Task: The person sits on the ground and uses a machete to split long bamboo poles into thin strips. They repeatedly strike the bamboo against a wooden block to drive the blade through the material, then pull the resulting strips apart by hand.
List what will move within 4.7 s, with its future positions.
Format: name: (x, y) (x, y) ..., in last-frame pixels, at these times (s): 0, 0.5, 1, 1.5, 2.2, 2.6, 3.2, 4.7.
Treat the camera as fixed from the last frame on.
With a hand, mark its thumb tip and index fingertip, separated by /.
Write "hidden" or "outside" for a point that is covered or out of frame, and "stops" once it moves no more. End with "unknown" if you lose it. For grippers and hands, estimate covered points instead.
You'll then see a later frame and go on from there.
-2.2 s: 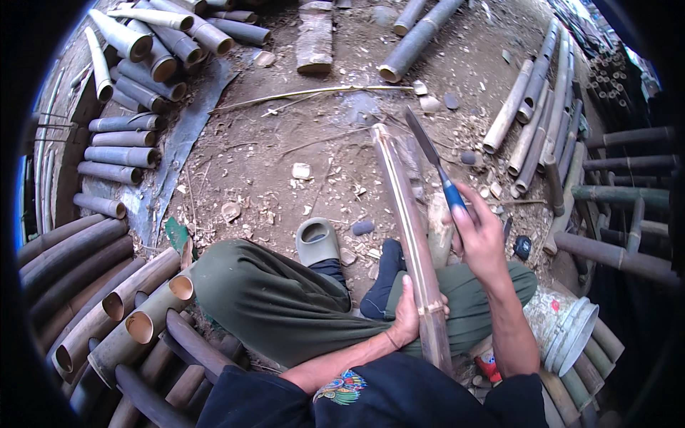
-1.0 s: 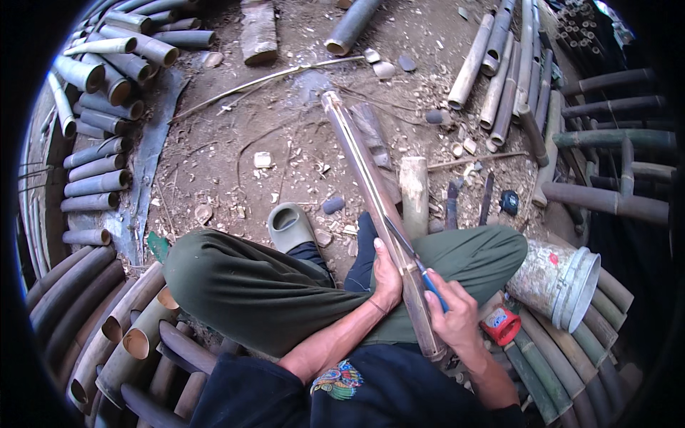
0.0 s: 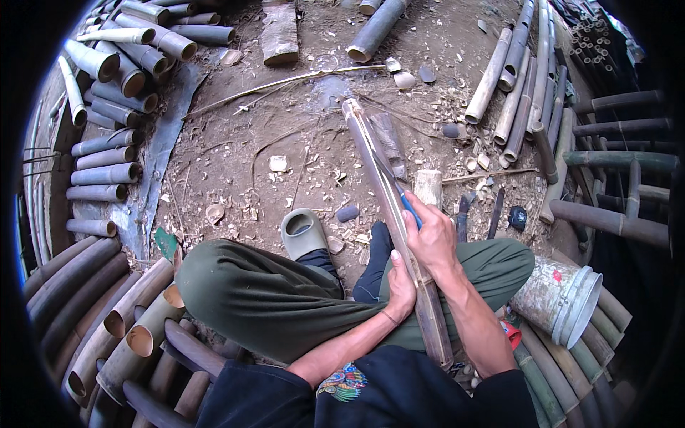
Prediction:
slotted brown bamboo tube: (405, 230) (399, 225) (403, 222) (401, 226) (403, 218) (402, 217) (417, 161) (410, 244)
blue-handled chisel: (396, 184) (374, 143) (380, 141) (380, 151) (375, 124) (373, 131) hidden (434, 275)
left hand: (394, 251)/(411, 252) (394, 251)/(416, 258) (392, 249)/(418, 260) (392, 254)/(420, 268) (396, 256)/(420, 268) (397, 256)/(421, 268) (470, 250)/(400, 204) (387, 233)/(419, 245)
right hand: (408, 213)/(409, 192) (383, 162)/(385, 145) (383, 154)/(384, 136) (389, 169)/(390, 152) (384, 141)/(384, 125) (379, 146)/(380, 130) (366, 105)/(397, 105) (445, 310)/(444, 285)

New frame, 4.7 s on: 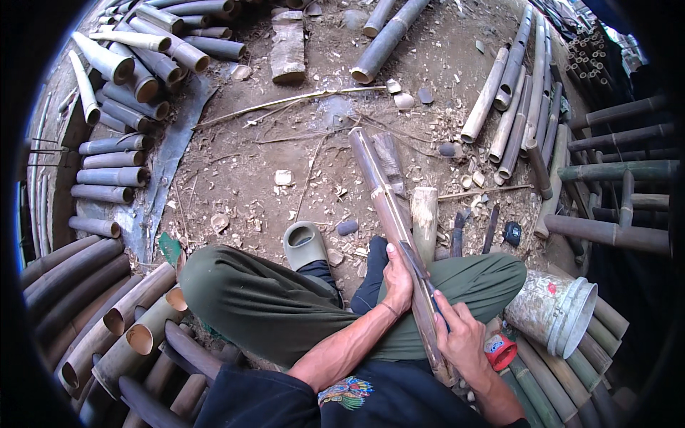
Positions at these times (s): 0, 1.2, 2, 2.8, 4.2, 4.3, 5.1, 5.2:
slotted brown bamboo tube: (407, 257) (405, 246) (404, 246) (405, 244) (359, 218) (354, 211) (325, 194) (340, 202)
blue-handled chisel: (428, 285) (396, 208) (398, 154) (409, 222) (564, 207) (557, 217) (461, 275) (461, 275)
thin bamboo strip: (482, 192) (482, 192) (482, 192) (482, 192) (482, 192) (482, 192) (494, 192) (510, 189)
left hand: (385, 246)/(415, 258) (394, 243)/(416, 250) (393, 242)/(417, 253) (399, 244)/(411, 254) (320, 186)/(332, 189) (315, 178)/(323, 183) (299, 183)/(303, 192) (337, 199)/(341, 211)
right hand: (439, 318)/(438, 294) (408, 238)/(405, 214) (413, 186)/(415, 164) (424, 250)/(427, 230) (539, 218)/(539, 219) (536, 227)/(536, 230) (440, 187)/(442, 191) (465, 188)/(468, 191)

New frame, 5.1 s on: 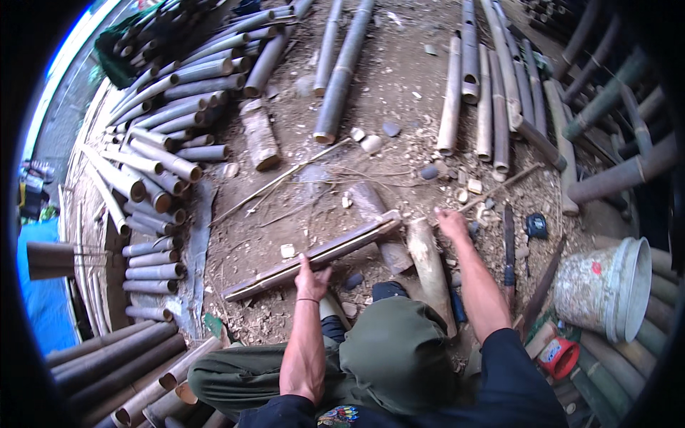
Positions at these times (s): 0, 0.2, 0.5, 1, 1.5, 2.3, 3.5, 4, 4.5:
thin bamboo strip: (495, 190) (507, 180) (412, 264) (321, 232) (260, 237) (276, 275) (286, 272) (284, 272) (288, 257)
machete with wooden handle: (510, 257) (510, 257) (510, 257) (510, 257) (506, 257) (428, 264) (423, 295) (436, 277) (444, 281)
pale wooden club: (430, 273) (430, 273) (430, 273) (437, 284) (465, 359) stops
left hand: (301, 253)/(312, 259) (333, 259)/(346, 267) (387, 228)/(399, 221) (310, 220)/(312, 214) (272, 228)/(263, 221) (302, 260)/(294, 262) (323, 261)/(314, 262) (318, 262)/(312, 261) (304, 252)/(297, 252)
right hand: (437, 211)/(443, 213) (458, 202)/(463, 203) (406, 306)/(414, 299) (423, 309)/(448, 288) (487, 295)/(503, 282) (434, 299)/(439, 284) (429, 317)/(437, 309) (432, 323)/(439, 313) (444, 314)/(446, 313)

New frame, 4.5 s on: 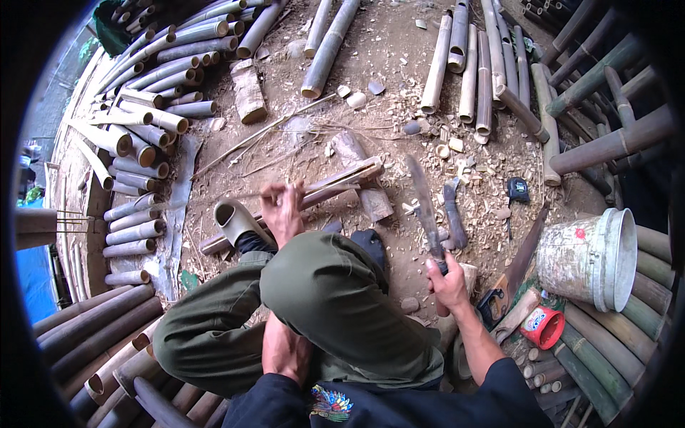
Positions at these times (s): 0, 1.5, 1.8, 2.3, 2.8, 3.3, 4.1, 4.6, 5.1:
slotted brown bamboo tube: (305, 199) (305, 199) (305, 199) (305, 199) (301, 202) (266, 163) (259, 122) (269, 141) (273, 142)
thin bamboo strip: (273, 194) (427, 111) (431, 106) (415, 102) (420, 122) stops
machete with wooden handle: (430, 227) (628, 110) hidden (642, 110) (490, 200) (487, 213) stops
hand saw: (516, 270) (516, 270) (516, 270) (516, 270) (516, 270) (519, 271) (434, 235) (380, 161) (383, 163)
left hand: (289, 186)/(282, 186) (393, 146)/(394, 138) (399, 146)/(396, 141) (392, 144)/(393, 140) (288, 200)/(300, 208) (232, 149)/(240, 147) (286, 129)/(275, 122) (289, 149)/(258, 133) (284, 148)/(254, 133)
right hand: (429, 262)/(431, 263) (618, 153)/(627, 86) (611, 168)/(639, 108) (602, 165)/(626, 100) (482, 225)/(501, 207) (469, 317)/(492, 292) (454, 307)/(461, 279) (395, 230)/(397, 202) (401, 234)/(403, 205)

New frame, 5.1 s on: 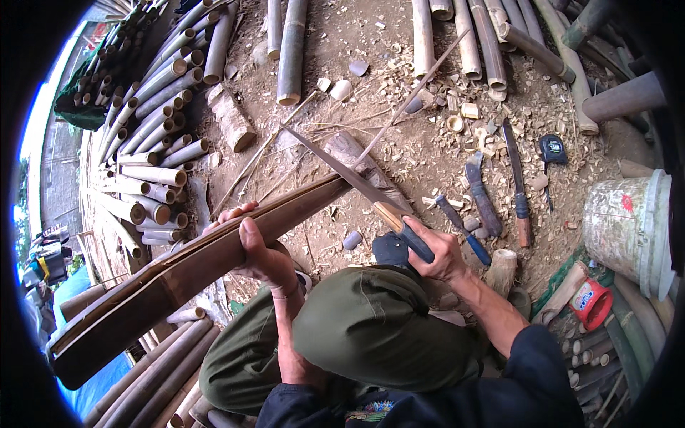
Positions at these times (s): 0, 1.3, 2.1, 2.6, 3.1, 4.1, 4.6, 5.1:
slotted brown bamboo tube: (219, 251) (202, 224) (313, 215) (311, 226) stops
thin bamboo strip: (410, 101) (410, 101) (410, 101) (394, 97) (302, 135) (283, 256) (286, 256) (288, 254)
machete with wooden handle: (518, 184) (518, 184) (518, 184) (520, 180) (521, 185) (420, 242) (443, 239) (429, 244)
hand saw: (366, 189) (438, 227) (560, 212) stops
left hand: (248, 223)/(215, 216) (219, 205)/(195, 199) (322, 227)/(320, 193) (355, 151)/(343, 135) (308, 125)/(309, 113) (341, 225)/(334, 226) stops
right hand: (416, 247)/(410, 217) (464, 272)/(470, 245) (528, 267)/(545, 246) (515, 219)/(533, 207) (515, 217)/(526, 204) (438, 280)/(448, 266) (441, 284)/(448, 265) (444, 268)/(456, 261)

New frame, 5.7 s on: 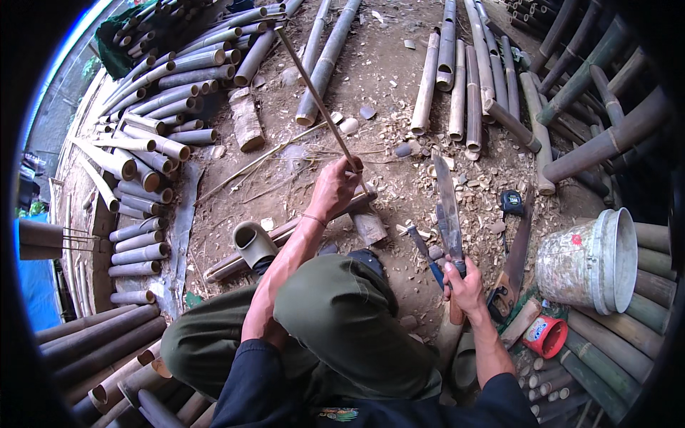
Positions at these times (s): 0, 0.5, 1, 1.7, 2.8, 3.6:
thin bamboo strip: (329, 121) (349, 115) (396, 127) (398, 141) (353, 133) (368, 143)
machete with wooden handle: (452, 233) (449, 231) (566, 80) (426, 68) (410, 243) (442, 144)
left hand: (357, 176)/(356, 166) (363, 173)/(362, 164) (374, 178)/(374, 170) (372, 184)/(372, 175) (341, 120)/(342, 103) (363, 138)/(358, 132)
right hand: (447, 264)/(447, 262) (447, 267)/(447, 264) (539, 174)/(563, 117) (530, 152)/(495, 89) (424, 269)/(423, 256) (490, 164)/(452, 88)

